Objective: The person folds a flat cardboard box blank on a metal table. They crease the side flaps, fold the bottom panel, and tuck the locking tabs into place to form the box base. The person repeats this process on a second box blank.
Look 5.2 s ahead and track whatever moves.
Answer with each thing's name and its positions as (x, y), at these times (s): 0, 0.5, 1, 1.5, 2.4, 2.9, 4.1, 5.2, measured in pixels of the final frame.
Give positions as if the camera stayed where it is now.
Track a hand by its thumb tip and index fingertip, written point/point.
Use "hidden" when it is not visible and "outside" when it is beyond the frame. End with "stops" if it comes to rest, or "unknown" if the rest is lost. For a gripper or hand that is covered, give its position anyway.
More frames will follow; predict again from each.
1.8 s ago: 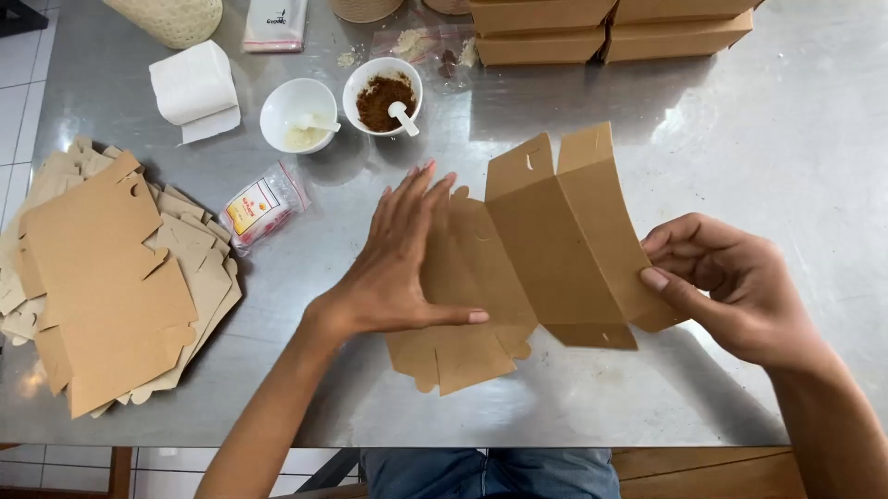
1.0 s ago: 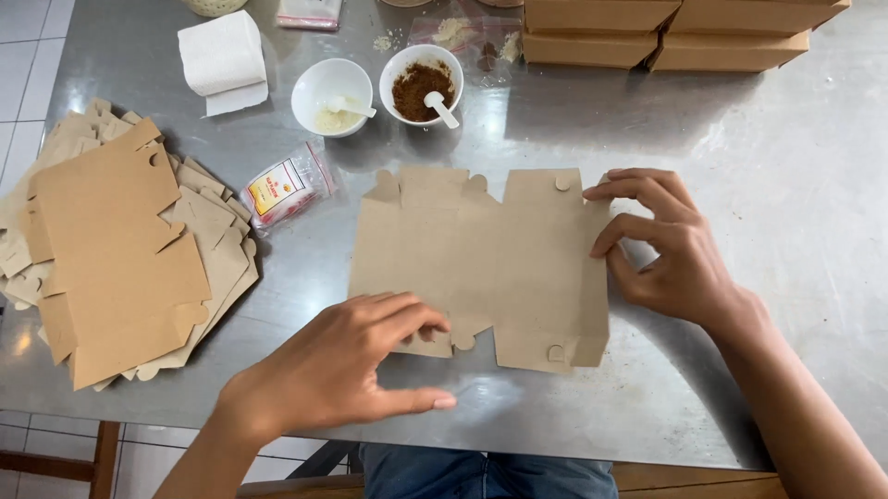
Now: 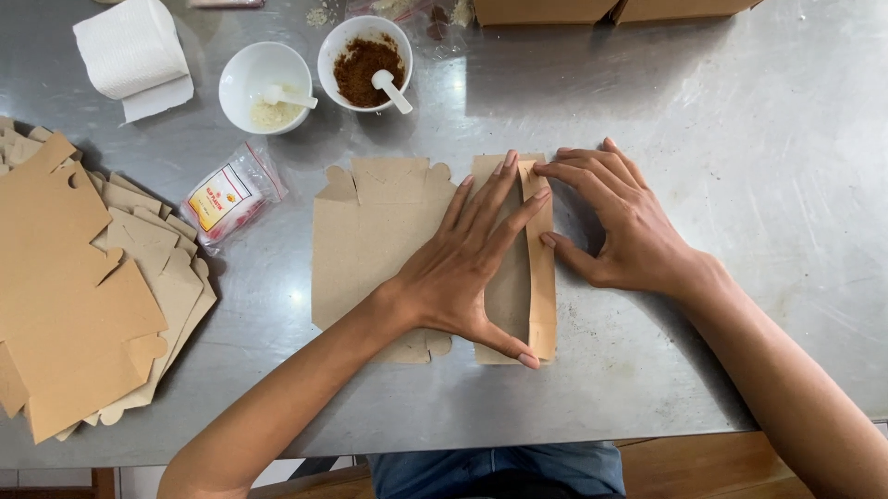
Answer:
brown cardboard box blank: (436, 261) (428, 259) (409, 261) stops
left hand: (534, 373)/(545, 191) (519, 359)/(534, 197) (497, 365)/(512, 197) (512, 325)/(510, 197) (506, 291)/(510, 197) (500, 284)/(509, 197) stops
right hand: (545, 237)/(540, 167) (574, 211)/(572, 167) (519, 325)/(518, 180) (511, 289)/(523, 169) (515, 206)/(520, 173) (510, 301)/(512, 172) (509, 282)/(520, 167) (514, 200)/(527, 163)

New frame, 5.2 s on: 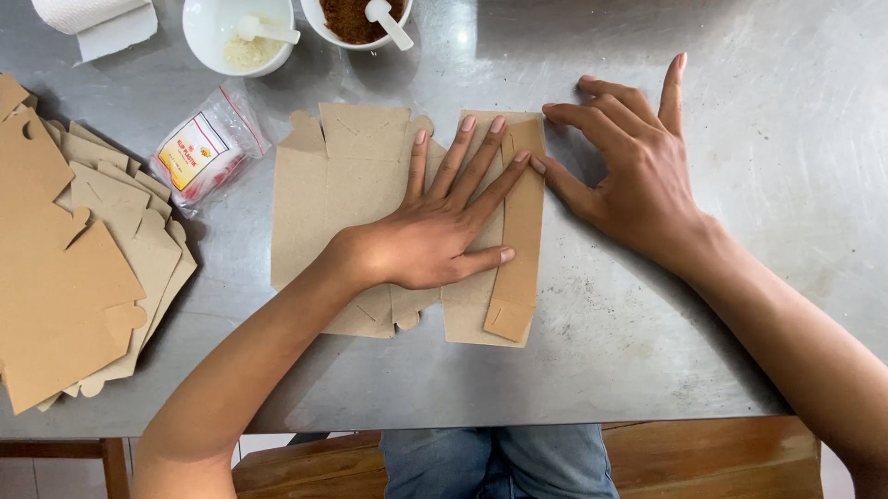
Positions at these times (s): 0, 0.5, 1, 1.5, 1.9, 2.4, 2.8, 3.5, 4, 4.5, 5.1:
right hand: (533, 156)/(549, 113) (521, 277)/(542, 108) (519, 306)/(530, 125) (537, 173)/(552, 104) (522, 234)/(548, 107) (522, 312)/(533, 124) (524, 246)/(544, 110) (526, 235)/(549, 114) (522, 324)/(527, 133) (520, 250)/(561, 116) (539, 161)/(560, 100)

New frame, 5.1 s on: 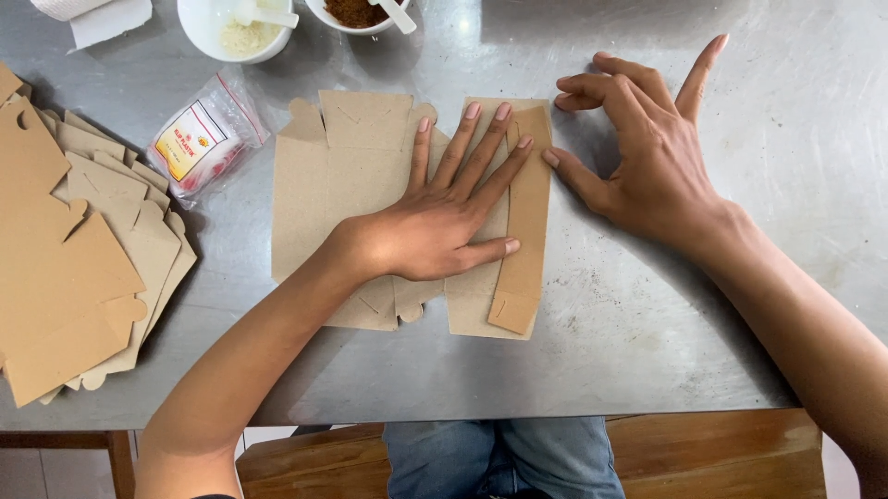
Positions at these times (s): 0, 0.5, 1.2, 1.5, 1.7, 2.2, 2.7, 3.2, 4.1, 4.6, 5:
brown cardboard box blank: (413, 213) (414, 214) (416, 214) (415, 214) (415, 214) (415, 215) (417, 217) (447, 219) (450, 215) (431, 210) (430, 211)
left hand: (518, 244)/(530, 140) (519, 243)/(531, 140) (519, 243)/(532, 139) (520, 242)/(532, 138) (519, 242)/(532, 138) (521, 247)/(519, 117) (484, 182)/(475, 75) (411, 163)/(431, 85) (522, 255)/(497, 230) (503, 209)/(538, 128) (545, 208)/(542, 94)
right hand: (546, 149)/(567, 85) (530, 282)/(559, 83) (535, 211)/(546, 85) (546, 154)/(552, 75) (532, 167)/(556, 76) (527, 290)/(548, 96) (510, 271)/(552, 119) (585, 194)/(602, 59) (622, 202)/(588, 226) (547, 209)/(555, 121) (546, 208)/(559, 131)

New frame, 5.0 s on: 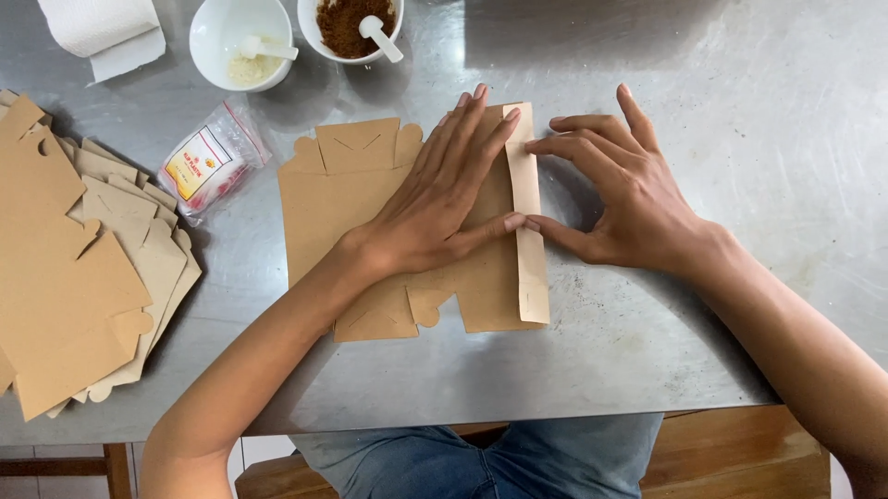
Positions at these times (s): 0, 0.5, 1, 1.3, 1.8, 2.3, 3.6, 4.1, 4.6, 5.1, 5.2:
brown cardboard box blank: (416, 225) (409, 228) (402, 236) stops
left hand: (524, 219)/(514, 115) (511, 240)/(544, 166) (508, 245)/(526, 148) (505, 218)/(527, 148) (503, 283)/(526, 178) (500, 310)/(524, 175) (499, 247)/(520, 170) stops
right hand: (524, 219)/(532, 148) (545, 173)/(545, 148) (534, 180)/(541, 146) (518, 226)/(530, 125) (508, 312)/(521, 133) (515, 246)/(534, 107) (505, 309)/(514, 134) (515, 261)/(532, 110) (525, 191)/(544, 92) (517, 229)/(537, 100) (514, 243)/(533, 107)

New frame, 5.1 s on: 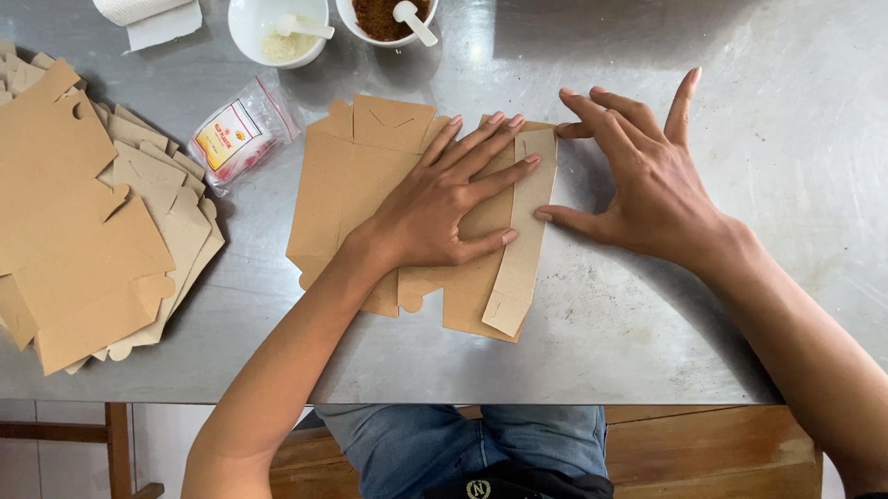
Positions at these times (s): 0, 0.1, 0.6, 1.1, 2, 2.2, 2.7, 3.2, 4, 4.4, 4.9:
right hand: (536, 218)/(566, 92) (533, 232)/(562, 99) (513, 297)/(538, 123) (530, 248)/(548, 113) (533, 237)/(556, 100) (529, 261)/(553, 108) (520, 285)/(543, 122) (545, 174)/(563, 105) (527, 267)/(548, 113) (519, 300)/(537, 128) (542, 202)/(558, 112)

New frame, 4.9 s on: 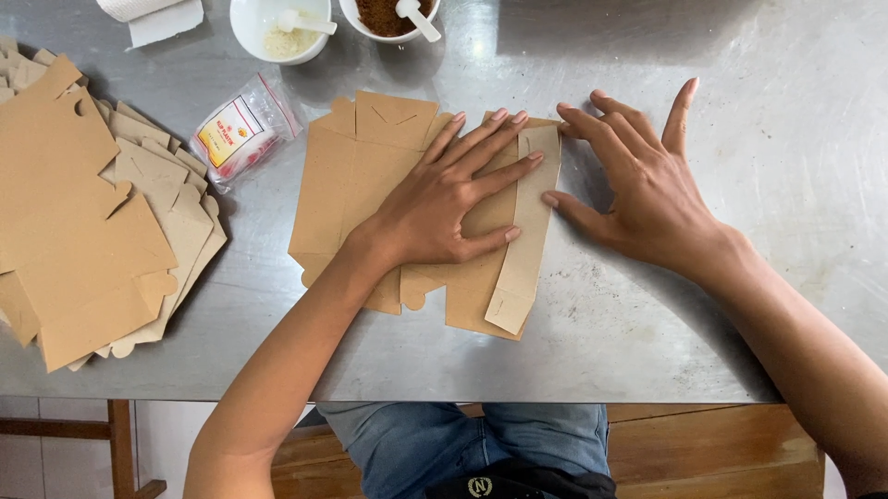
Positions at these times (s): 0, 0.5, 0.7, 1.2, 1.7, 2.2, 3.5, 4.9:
left hand: (519, 233)/(545, 159) (520, 233)/(544, 157) (519, 232)/(545, 155) (520, 233)/(543, 155) (518, 232)/(545, 156) (520, 233)/(544, 156) (503, 212)/(500, 107) (525, 248)/(529, 160)
right hand: (546, 199)/(563, 108) (538, 232)/(562, 110) (532, 263)/(556, 112) (524, 297)/(543, 129) (546, 182)/(567, 112) (537, 215)/(565, 105) (568, 225)/(568, 222) (576, 185)/(566, 171)

